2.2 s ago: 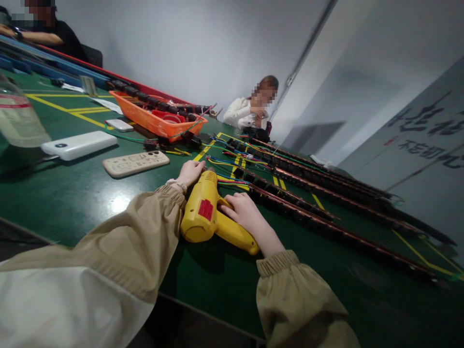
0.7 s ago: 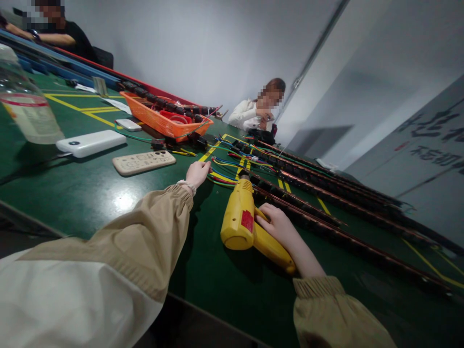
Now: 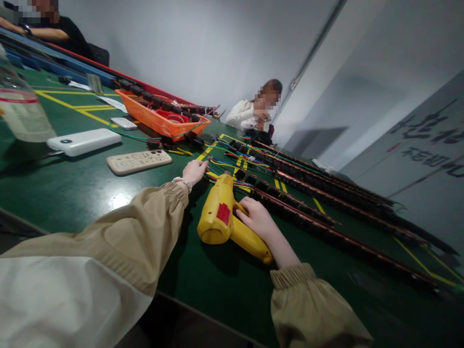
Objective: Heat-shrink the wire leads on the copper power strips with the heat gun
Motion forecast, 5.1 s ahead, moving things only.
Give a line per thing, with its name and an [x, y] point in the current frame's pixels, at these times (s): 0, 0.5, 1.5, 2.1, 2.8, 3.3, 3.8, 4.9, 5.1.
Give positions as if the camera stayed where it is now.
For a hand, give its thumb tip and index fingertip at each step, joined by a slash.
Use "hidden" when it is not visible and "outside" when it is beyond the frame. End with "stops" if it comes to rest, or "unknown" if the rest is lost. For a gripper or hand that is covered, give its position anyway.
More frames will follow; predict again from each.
yellow heat gun: [223, 216] [209, 210] [200, 207] [215, 214] [237, 224] [234, 218] [235, 219] [233, 220] [226, 218]
long copper power strip with wire leads: [333, 238] [331, 237] [333, 236] [334, 236] [354, 246] [374, 253] [381, 257] [351, 241] [347, 239]
right hand: [236, 210]/[240, 215] [221, 206]/[228, 209] [215, 205]/[219, 204] [227, 209]/[230, 210] [247, 217]/[250, 219] [250, 217]/[251, 217] [250, 218]/[250, 217] [243, 216]/[245, 216] [237, 213]/[239, 213]

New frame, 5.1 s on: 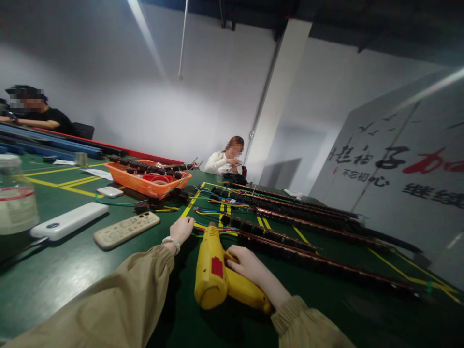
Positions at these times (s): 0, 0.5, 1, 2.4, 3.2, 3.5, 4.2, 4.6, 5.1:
yellow heat gun: [218, 271] [200, 267] [200, 271] [227, 276] [198, 277] [202, 292] [216, 302] stops
long copper power strip with wire leads: [316, 263] [314, 264] [313, 262] [314, 263] [316, 264] [314, 261] [314, 261] [308, 256] [307, 248]
short copper power strip with wire leads: [276, 236] [276, 236] [276, 236] [276, 236] [276, 236] [276, 236] [276, 236] [276, 236] [275, 226]
small black connector with wire leads: [141, 207] [141, 207] [141, 207] [141, 207] [141, 207] [141, 207] hidden hidden [156, 201]
left hand: [192, 219]/[192, 227] [192, 218]/[192, 225] [192, 218]/[192, 226] [192, 217]/[192, 223] [191, 219]/[191, 224] [175, 208]/[175, 206] [156, 203]/[146, 198] [159, 205]/[146, 201] [164, 199]/[157, 198]
right hand: [227, 262]/[229, 262] [211, 258]/[217, 258] [211, 260]/[214, 260] [238, 266]/[238, 268] [213, 265]/[218, 267] [215, 274]/[220, 275] [283, 259]/[293, 266] [281, 252]/[290, 255] [278, 250]/[288, 242]

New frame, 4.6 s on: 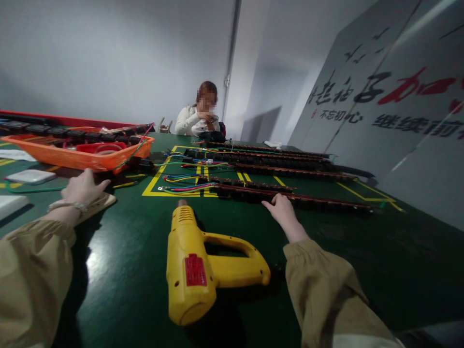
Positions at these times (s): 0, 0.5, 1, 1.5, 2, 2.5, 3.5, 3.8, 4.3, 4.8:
yellow heat gun: [198, 265] [198, 265] [198, 265] [196, 265] [209, 256] [228, 239] [219, 247] [219, 247] [223, 239] [223, 232]
short copper power strip with wire leads: [250, 187] [256, 178] stops
small black connector with wire leads: hidden [114, 179] [169, 186] [181, 180] [186, 195] [184, 194] [185, 199] [184, 200] [181, 197] [174, 194]
small black connector with wire leads: hidden [104, 176] [157, 184] [149, 190] [135, 201] stops
left hand: [113, 180]/[94, 179] [115, 172]/[106, 172] [168, 182]/[162, 182] [178, 174]/[174, 176] [187, 184]/[184, 187] [184, 183]/[183, 185] [190, 192]/[191, 189] [188, 192]/[186, 189] [185, 191]/[184, 189] [177, 186]/[177, 184]
right hand: [263, 202]/[272, 202] [261, 200]/[270, 191] [243, 205]/[246, 195] [214, 250]/[207, 238] [229, 245]/[220, 236] [229, 222]/[222, 221] [217, 220]/[211, 219] [223, 230]/[211, 211] [229, 228]/[217, 210] [221, 221]/[217, 207]

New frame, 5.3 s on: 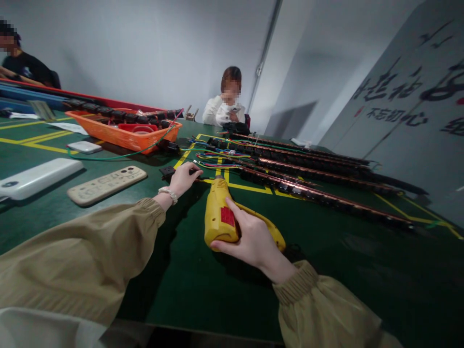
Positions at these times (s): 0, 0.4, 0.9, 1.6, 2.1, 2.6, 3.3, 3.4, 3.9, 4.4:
yellow heat gun: [227, 217] [230, 212] [238, 200] [238, 193] [250, 214] [243, 216] [253, 207] [253, 206] [247, 210] [241, 215]
left hand: [202, 171]/[200, 172] [199, 170]/[197, 170] [198, 169]/[196, 168] [190, 167]/[193, 167] [194, 168]/[195, 169] [201, 173]/[202, 172] [200, 173]/[200, 172] [199, 174]/[200, 172] [203, 181]/[203, 171] [199, 181]/[202, 168]
right hand: [212, 246]/[226, 198] [224, 242]/[226, 196] [238, 220]/[237, 187] [252, 191]/[250, 196] [264, 208]/[261, 212] [259, 212]/[254, 216] [268, 202]/[264, 208] [269, 202]/[264, 208] [263, 206]/[259, 212] [257, 210]/[254, 217]

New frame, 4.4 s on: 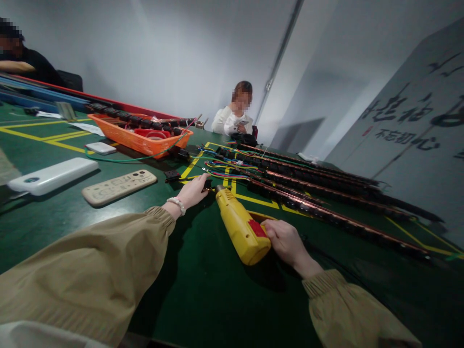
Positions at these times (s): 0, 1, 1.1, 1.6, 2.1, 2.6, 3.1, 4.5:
yellow heat gun: [248, 229] [253, 224] [251, 228] [249, 231] [256, 222] [254, 226] [249, 230] [254, 222]
left hand: [207, 190]/[210, 177] [209, 191]/[210, 180] [208, 190]/[210, 180] [212, 189]/[210, 181] [208, 186]/[210, 178] [208, 185]/[209, 178] [209, 184]/[209, 177] [210, 180]/[210, 182]

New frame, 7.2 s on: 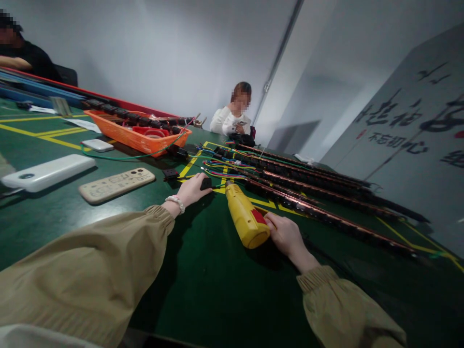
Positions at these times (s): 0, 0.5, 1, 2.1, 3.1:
yellow heat gun: [251, 217] [251, 219] [246, 229] [248, 222] [251, 216]
left hand: [212, 190]/[207, 180] [206, 180]/[208, 180] [211, 184]/[212, 179] [211, 190]/[210, 180] [212, 194]/[211, 181]
right hand: [265, 219]/[264, 224] [266, 220]/[263, 224] [261, 228]/[258, 232] [263, 224]/[260, 227] [266, 218]/[260, 220]

